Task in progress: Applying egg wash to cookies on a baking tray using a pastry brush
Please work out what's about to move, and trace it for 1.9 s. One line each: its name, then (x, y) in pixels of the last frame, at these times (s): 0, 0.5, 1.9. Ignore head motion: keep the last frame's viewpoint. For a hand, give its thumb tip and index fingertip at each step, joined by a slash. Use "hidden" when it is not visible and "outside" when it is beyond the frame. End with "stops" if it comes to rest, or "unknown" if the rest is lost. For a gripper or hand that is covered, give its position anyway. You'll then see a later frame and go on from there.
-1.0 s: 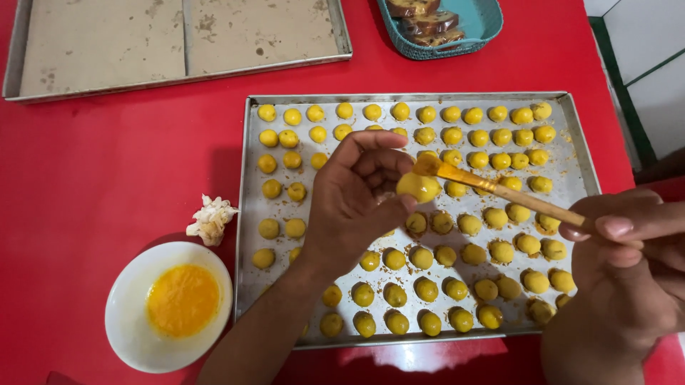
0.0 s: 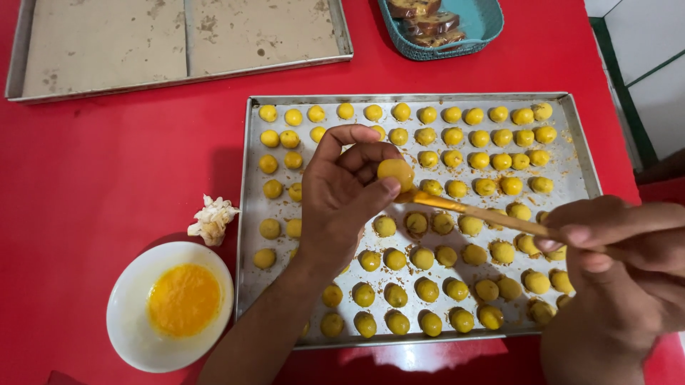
round yellow cookie: (395, 174) (399, 173) (384, 157)
wooden pastry brush: (512, 222) (516, 205) (512, 243)
left hand: (396, 183)/(374, 145) (403, 186)/(375, 146) (381, 166)/(351, 136)
right hand: (591, 249)/(584, 256) (609, 243)/(594, 242) (577, 265)/(557, 252)

